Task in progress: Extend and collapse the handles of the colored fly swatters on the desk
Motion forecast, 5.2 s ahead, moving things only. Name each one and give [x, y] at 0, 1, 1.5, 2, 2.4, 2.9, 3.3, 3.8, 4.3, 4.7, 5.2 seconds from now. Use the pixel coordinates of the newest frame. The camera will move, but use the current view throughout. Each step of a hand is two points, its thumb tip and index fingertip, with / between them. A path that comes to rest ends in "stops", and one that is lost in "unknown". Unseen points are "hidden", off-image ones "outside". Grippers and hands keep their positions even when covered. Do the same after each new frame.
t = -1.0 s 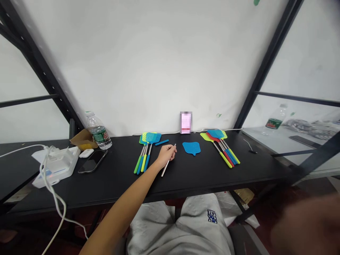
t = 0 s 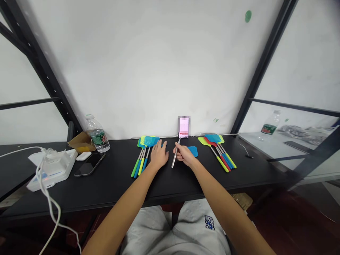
blue fly swatter head: [193, 151] [193, 151] [193, 151] [193, 151] [193, 151] [183, 153] [187, 149] [191, 136] stops
telescopic metal swatter rod: [176, 154] [186, 144] [185, 144] [184, 144] [177, 145] stops
blue swatter handle grip: hidden [164, 151] [168, 151] [172, 151] [170, 152] hidden hidden hidden hidden hidden hidden
left hand: [167, 151]/[167, 142] [163, 153]/[165, 151] [168, 151]/[170, 151] [173, 152]/[175, 152] [171, 152]/[172, 153] [172, 151]/[171, 153] stops
right hand: [175, 142]/[175, 152] [191, 139]/[187, 143] [191, 139]/[186, 143] [183, 140]/[180, 145] [189, 143]/[193, 143] [180, 153]/[193, 147] [188, 142]/[193, 145] [191, 135]/[196, 141] [191, 136]/[195, 141] stops

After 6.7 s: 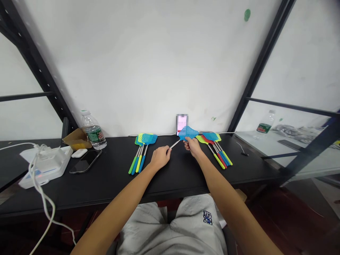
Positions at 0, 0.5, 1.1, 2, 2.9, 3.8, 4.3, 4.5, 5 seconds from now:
blue fly swatter head: [188, 133] [190, 135] [184, 138] [205, 133] [205, 134] [185, 128] [161, 128] [151, 128] [150, 137]
telescopic metal swatter rod: [175, 144] [175, 144] [172, 146] [183, 143] [183, 143] [171, 139] [155, 139] [148, 139] [147, 146]
blue swatter handle grip: hidden hidden [149, 163] [169, 150] [169, 150] hidden hidden [141, 168] [141, 169]
right hand: [184, 137]/[185, 141] [178, 140]/[181, 145] [172, 144]/[176, 147] [194, 134]/[195, 139] [199, 134]/[199, 137] [185, 135]/[182, 141] [204, 141]/[209, 140] [207, 143]/[214, 142] [209, 144]/[217, 143]

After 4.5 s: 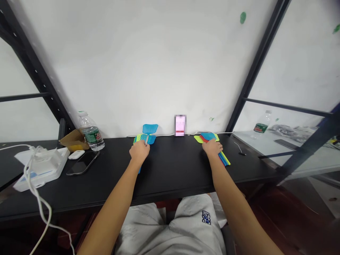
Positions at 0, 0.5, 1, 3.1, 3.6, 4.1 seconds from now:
blue fly swatter head: [150, 129] [148, 138] [149, 138] [152, 138] stops
telescopic metal swatter rod: [147, 140] [145, 146] [146, 145] [147, 148] stops
blue swatter handle grip: [140, 169] [140, 170] hidden [142, 161] stops
blue fly swatter head: [208, 135] [206, 136] [202, 136] [204, 144] [201, 135] [218, 136]
telescopic metal swatter rod: hidden hidden hidden [183, 146] [184, 145] [194, 146]
blue swatter handle grip: hidden hidden hidden [173, 147] [172, 153] [168, 152]
left hand: [146, 145]/[146, 147] [145, 152]/[143, 151] [148, 146]/[143, 145] [171, 157]/[172, 147] [172, 156]/[170, 155] [168, 154]/[166, 155]
right hand: [205, 143]/[212, 142] [208, 145]/[215, 143] [209, 145]/[215, 144] [183, 140]/[179, 141] [182, 140]/[183, 146] [201, 138]/[200, 141]

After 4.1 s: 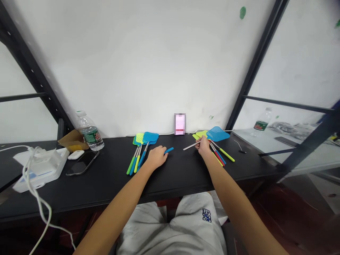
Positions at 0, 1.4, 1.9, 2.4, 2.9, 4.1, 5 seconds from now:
blue fly swatter head: [217, 134] [179, 140] [178, 141] [181, 137] [184, 143] [185, 146] [185, 146]
telescopic metal swatter rod: [194, 145] [165, 166] [165, 166] [165, 165] [165, 166] [165, 166] [188, 141]
left hand: [167, 153]/[165, 154] [173, 154]/[170, 158] [174, 153]/[169, 158] [174, 152]/[170, 157] [172, 152]/[169, 157] [174, 154]/[169, 158] [163, 150]/[160, 149]
right hand: [201, 136]/[200, 139] [172, 146]/[177, 153] [177, 140]/[180, 146] [183, 136]/[186, 140] [186, 142]/[190, 145] [171, 145]/[175, 152] [203, 134]/[198, 139]

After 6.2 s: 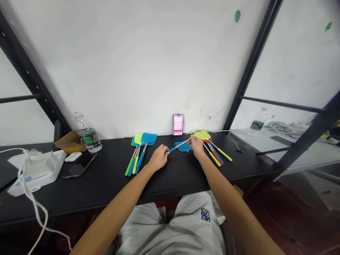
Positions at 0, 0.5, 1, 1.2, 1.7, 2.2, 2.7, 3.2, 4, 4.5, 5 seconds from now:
blue fly swatter head: [184, 147] [184, 147] [181, 147] [184, 144] [189, 130] [188, 130] [186, 132] [188, 131] [206, 132] [205, 132] [191, 134]
telescopic metal swatter rod: [183, 142] [176, 144] [170, 142] [171, 142] [173, 143] [174, 143] [173, 144] [174, 145] [180, 142] [180, 143] [174, 143]

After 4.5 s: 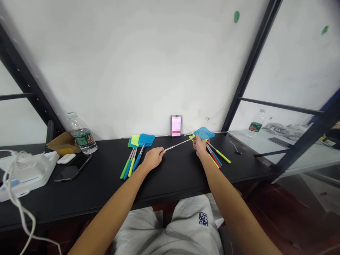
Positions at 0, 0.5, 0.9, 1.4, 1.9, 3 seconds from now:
blue fly swatter head: [203, 134] [189, 136] [166, 121] [144, 136] [141, 139] [141, 138]
telescopic metal swatter rod: [177, 145] [171, 145] [157, 137] [141, 145] [138, 147] [137, 150]
blue swatter handle grip: hidden hidden [153, 147] [144, 159] [134, 172] [135, 162]
yellow-green fly swatter: [211, 146] [211, 146] [211, 146] [211, 146] [204, 139] [175, 156]
left hand: [164, 152]/[163, 155] [166, 151]/[166, 155] [155, 144]/[155, 148] [141, 150]/[138, 152] [139, 149]/[135, 149] [177, 163]/[172, 164]
right hand: [196, 134]/[195, 140] [179, 138]/[178, 144] [186, 139]/[187, 142] [207, 145]/[211, 144] [206, 143]/[206, 142] [172, 148]/[178, 153]

